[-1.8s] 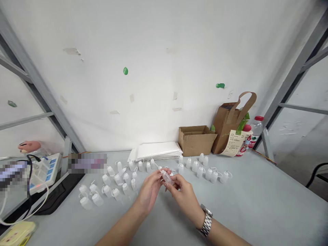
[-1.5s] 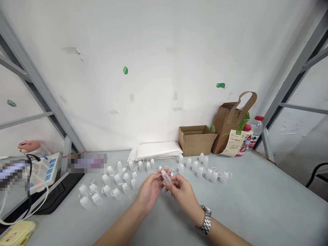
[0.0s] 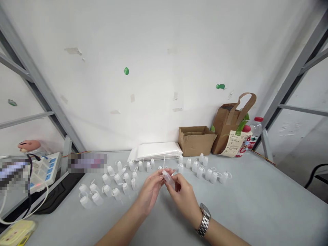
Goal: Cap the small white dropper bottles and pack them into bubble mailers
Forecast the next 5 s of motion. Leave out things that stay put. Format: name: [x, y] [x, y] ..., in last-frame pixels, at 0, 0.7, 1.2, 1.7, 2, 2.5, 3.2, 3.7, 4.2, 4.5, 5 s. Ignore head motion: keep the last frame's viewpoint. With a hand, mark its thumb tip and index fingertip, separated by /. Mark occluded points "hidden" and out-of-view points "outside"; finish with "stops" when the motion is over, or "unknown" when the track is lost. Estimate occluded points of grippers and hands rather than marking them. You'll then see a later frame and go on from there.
small white dropper bottle: [168, 178] [168, 179] [167, 179] [167, 178] [167, 179] [164, 181] [175, 169] [173, 173] [169, 175] stops
thin white cap tether: [164, 163] [164, 164] [166, 164] [166, 163] [166, 164] [165, 169] [178, 160] [175, 161] [171, 162] stops
left hand: [165, 175]/[170, 170] [163, 176]/[169, 169] [162, 175]/[169, 169] [161, 175]/[169, 169] [161, 176]/[168, 169] [161, 176]/[166, 170] [163, 173]/[167, 171] [164, 180]/[167, 176] [160, 179]/[164, 179] [161, 176]/[166, 171] [158, 168]/[158, 165]
right hand: [167, 182]/[169, 184] [171, 182]/[169, 185] [164, 182]/[168, 185] [163, 182]/[169, 186] [163, 183]/[168, 187] [160, 186]/[166, 189] [172, 173]/[173, 177] [169, 177]/[171, 179] [166, 180]/[169, 183] stops

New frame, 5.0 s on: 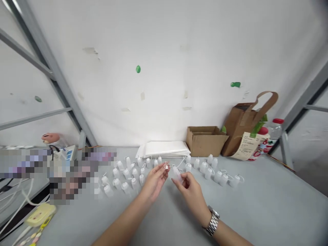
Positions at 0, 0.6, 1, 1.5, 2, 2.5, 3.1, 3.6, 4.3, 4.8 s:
white nozzle cap: [167, 167] [171, 172] [171, 171] [171, 171] [170, 170] [171, 171] [173, 172] [170, 172] [171, 171] [168, 177]
thin white cap tether: [181, 163] [175, 166] [175, 164] hidden hidden hidden [178, 167] [167, 181] [168, 172] [168, 167]
left hand: [166, 166]/[167, 163] [171, 169]/[172, 168] [172, 170]/[172, 167] [171, 169]/[170, 166] [171, 169]/[170, 166] [171, 169]/[171, 167] [172, 170]/[172, 167] [172, 169]/[171, 166] [174, 171]/[172, 165] [172, 171]/[172, 174]
right hand: [174, 179]/[179, 181] [175, 183]/[178, 185] [175, 179]/[177, 184] [177, 175]/[177, 177] [177, 172]/[176, 182] [178, 180]/[176, 177] [176, 176]/[178, 179] [176, 176]/[178, 180] [179, 174]/[176, 181] [177, 183]/[175, 180]

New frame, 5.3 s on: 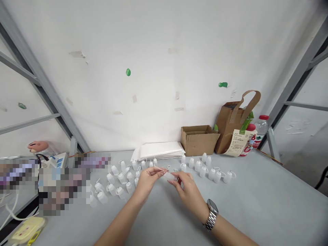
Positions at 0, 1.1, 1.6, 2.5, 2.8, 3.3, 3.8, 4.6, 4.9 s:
small white dropper bottle: [170, 176] [170, 174] [169, 175] [168, 176] [169, 176] [169, 177] [197, 176] [245, 183] [245, 183]
white nozzle cap: [164, 174] [165, 171] [165, 172] [164, 173] [165, 174] [165, 175] [195, 173] [248, 178] [248, 178]
thin white cap tether: [159, 169] [163, 166] [162, 167] [162, 168] [163, 169] [165, 170] [202, 174] [253, 179] [253, 179]
left hand: [166, 171]/[165, 170] [159, 165]/[163, 160] [159, 166]/[164, 161] [161, 166]/[165, 162] [162, 167]/[166, 163] [164, 169]/[169, 166] [161, 166]/[164, 165] [166, 180]/[172, 174] [164, 176]/[168, 168]
right hand: [172, 179]/[170, 177] [174, 174]/[175, 184] [174, 174]/[173, 182] [173, 177]/[172, 183] [173, 178]/[172, 183] [171, 181]/[171, 184] [194, 181]/[198, 181] [259, 190]/[262, 184] [223, 158]/[225, 157]

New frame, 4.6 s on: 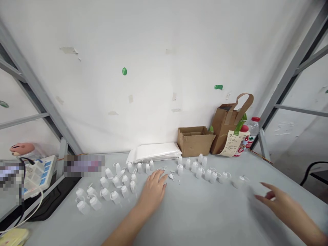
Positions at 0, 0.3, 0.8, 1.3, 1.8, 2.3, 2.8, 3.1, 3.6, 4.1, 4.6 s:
small white dropper bottle: [204, 161] [204, 161] [207, 161] [183, 203] [168, 179] stops
thin white cap tether: hidden hidden hidden [165, 168] [164, 173] [169, 174] [172, 172] [172, 173] [170, 172] [170, 174] [169, 171]
left hand: [163, 182]/[169, 175] [161, 178]/[165, 169] [161, 171]/[166, 170] [165, 167]/[166, 169] [165, 172]/[163, 174] [166, 175]/[165, 168] [168, 175]/[168, 171] [166, 174]/[168, 170] [167, 176]/[170, 171] [166, 175]/[169, 173] [165, 176]/[172, 173]
right hand: [252, 189]/[254, 183] [219, 159]/[220, 157] [206, 156]/[207, 160] [181, 205]/[180, 204] [165, 180]/[164, 179] [167, 183]/[168, 186] [167, 183]/[168, 184] [166, 184]/[168, 184] [167, 184]/[166, 180] [168, 183]/[167, 181] [167, 184]/[166, 185]

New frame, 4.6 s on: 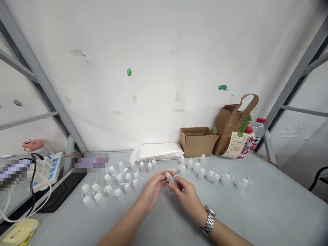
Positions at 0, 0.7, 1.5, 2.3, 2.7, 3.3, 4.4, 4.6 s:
thin white cap tether: [171, 171] [169, 168] stops
right hand: [169, 183]/[168, 184] [169, 182]/[168, 186] [169, 182]/[170, 191] [173, 181]/[170, 193] [172, 182]/[168, 192] [167, 185]/[168, 192] [172, 182]/[166, 191] [171, 184]/[169, 195]

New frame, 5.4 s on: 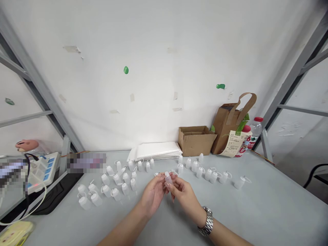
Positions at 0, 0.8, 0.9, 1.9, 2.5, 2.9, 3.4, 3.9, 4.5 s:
small white dropper bottle: [169, 180] [168, 182] [168, 182] [169, 181] [170, 179] [175, 171] [175, 171] [171, 175] [171, 175]
thin white cap tether: [173, 171] [169, 179] [171, 178] [169, 179] [174, 170] [178, 164] [179, 165] [175, 167] [175, 168]
left hand: [166, 177]/[171, 175] [168, 181]/[172, 179] [169, 181]/[173, 177] [167, 178]/[174, 173] [165, 177]/[174, 172] [162, 171]/[166, 168] [157, 176]/[160, 176] [161, 176]/[162, 175] [160, 175]/[161, 176]
right hand: [167, 183]/[166, 187] [166, 185]/[163, 185] [166, 185]/[164, 185] [167, 185]/[168, 188] [166, 182]/[167, 188] [174, 174]/[172, 183] [173, 175]/[171, 180] [169, 178]/[167, 182] [169, 179]/[167, 183]

